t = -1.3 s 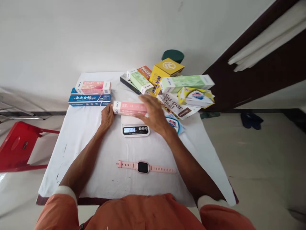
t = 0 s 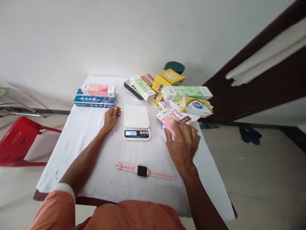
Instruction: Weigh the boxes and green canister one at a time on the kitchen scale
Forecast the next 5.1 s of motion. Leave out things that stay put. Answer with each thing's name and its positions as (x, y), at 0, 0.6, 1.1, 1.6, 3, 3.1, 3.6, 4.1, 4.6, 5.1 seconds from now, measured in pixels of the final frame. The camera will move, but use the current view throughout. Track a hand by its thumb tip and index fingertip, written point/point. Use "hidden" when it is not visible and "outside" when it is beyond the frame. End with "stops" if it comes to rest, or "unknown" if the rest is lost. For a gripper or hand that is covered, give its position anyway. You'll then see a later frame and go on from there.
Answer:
pink toothpaste box: (174, 126) (181, 131) stops
pink toothpaste box: (99, 90) (96, 91) (110, 87) (136, 110) (138, 113) (138, 113) (138, 113) (140, 110) (180, 123) (192, 128)
right hand: (166, 128)/(169, 119) (99, 96)/(102, 88) (114, 93)/(115, 85) (138, 116)/(138, 106) (165, 137)/(159, 144) (165, 137)/(159, 144) (144, 120)/(145, 115) (138, 116)/(139, 106) (180, 126)/(184, 119) (142, 115)/(142, 111)

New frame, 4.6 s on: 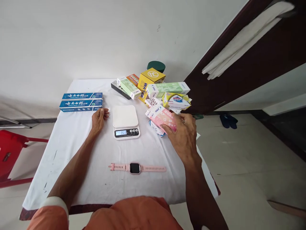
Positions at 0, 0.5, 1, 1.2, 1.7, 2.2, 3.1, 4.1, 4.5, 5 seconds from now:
pink toothpaste box: (165, 119) (174, 121) stops
blue toothpaste box: (82, 96) (82, 96) (82, 96) (82, 96) (80, 99) (84, 98) (118, 107) (122, 115) (126, 115) (126, 115)
left hand: (103, 106)/(108, 111) (103, 107)/(108, 112) (108, 114)/(110, 116) (108, 115)/(110, 115) (107, 113)/(112, 114) (107, 112)/(112, 114) (104, 110)/(107, 113) (94, 103)/(102, 106) stops
right hand: (164, 121)/(168, 115) (128, 115)/(128, 111) (89, 113)/(88, 108) (88, 114)/(86, 107) (86, 105)/(93, 101) (92, 102)/(89, 96) (127, 116)/(126, 105) (131, 123)/(131, 108) (148, 132)/(145, 132) (147, 131)/(145, 132)

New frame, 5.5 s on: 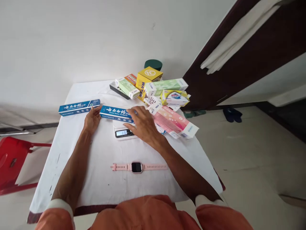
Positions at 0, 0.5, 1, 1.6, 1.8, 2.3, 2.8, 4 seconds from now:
blue toothpaste box: (120, 114) (120, 113) (153, 66) (156, 71) stops
blue toothpaste box: (79, 107) (79, 107) (79, 107) (79, 107) (79, 107) (80, 110) (92, 96) (122, 118)
left hand: (93, 105)/(101, 107) (94, 106)/(101, 107) (94, 106)/(101, 108) (94, 105)/(102, 108) (95, 106)/(102, 109) (106, 112)/(104, 117) (104, 111)/(106, 112) (96, 106)/(103, 110)
right hand: (126, 124)/(126, 112) (125, 120)/(123, 112) (152, 66)/(155, 62) (149, 74)/(159, 64) (135, 60)/(145, 52) (82, 116)/(81, 108) (99, 106)/(97, 95) (130, 120)/(131, 114)

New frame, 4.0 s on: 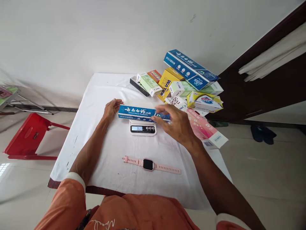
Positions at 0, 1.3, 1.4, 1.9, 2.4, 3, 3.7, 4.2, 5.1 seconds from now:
pink toothpaste box: (203, 125) (203, 125) (203, 125) (203, 125) (203, 125) (203, 125) (200, 120) (199, 124) (143, 109)
blue toothpaste box: (143, 113) (141, 112) (142, 113) (138, 111) (162, 86) (145, 72) (149, 76) stops
right hand: (151, 117)/(153, 110) (144, 122)/(146, 105) (142, 121)/(141, 107) (141, 117)/(141, 109) (161, 92)/(165, 83) (144, 76)/(146, 74) (195, 117)/(206, 111) (197, 131)/(206, 123) (143, 113)/(146, 104)

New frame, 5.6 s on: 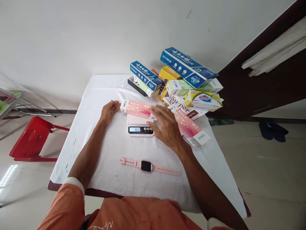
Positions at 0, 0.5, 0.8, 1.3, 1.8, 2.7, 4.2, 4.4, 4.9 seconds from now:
pink toothpaste box: (140, 110) (140, 110) (140, 110) (140, 110) (141, 106) (100, 84) (98, 88) stops
blue toothpaste box: (187, 67) (187, 67) (187, 67) (187, 67) (187, 67) (187, 67) (142, 103) (134, 109) (140, 111)
left hand: (113, 98)/(118, 102) (113, 99)/(118, 103) (114, 99)/(118, 103) (138, 118)/(135, 98) (136, 113)/(135, 103) (103, 87)/(93, 85) (143, 108)/(148, 96) (138, 115)/(140, 105) (144, 118)/(144, 106)
right hand: (149, 120)/(147, 112) (188, 142)/(187, 155) (179, 140)/(181, 153) (179, 139)/(179, 149) (182, 140)/(182, 149) (153, 140)/(153, 143) (150, 143)/(149, 147) stops

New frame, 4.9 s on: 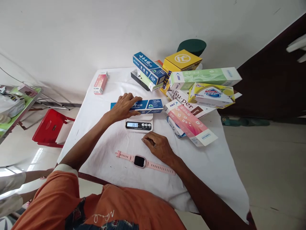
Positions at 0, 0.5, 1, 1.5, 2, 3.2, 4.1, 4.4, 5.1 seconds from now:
blue toothpaste box: (137, 106) (136, 107) (136, 107) (137, 107) (118, 95) (106, 85) stops
light green toothpaste box: (204, 78) (204, 78) (204, 78) (204, 78) (204, 78) (204, 78) (200, 72) (165, 74) (139, 104)
left hand: (141, 113)/(141, 100) (102, 99)/(106, 104) (103, 101)/(107, 105) (133, 117)/(129, 100) (115, 102)/(110, 96) (187, 82)/(189, 63) (188, 83)/(189, 68) (155, 90)/(152, 75) (131, 111)/(133, 101)

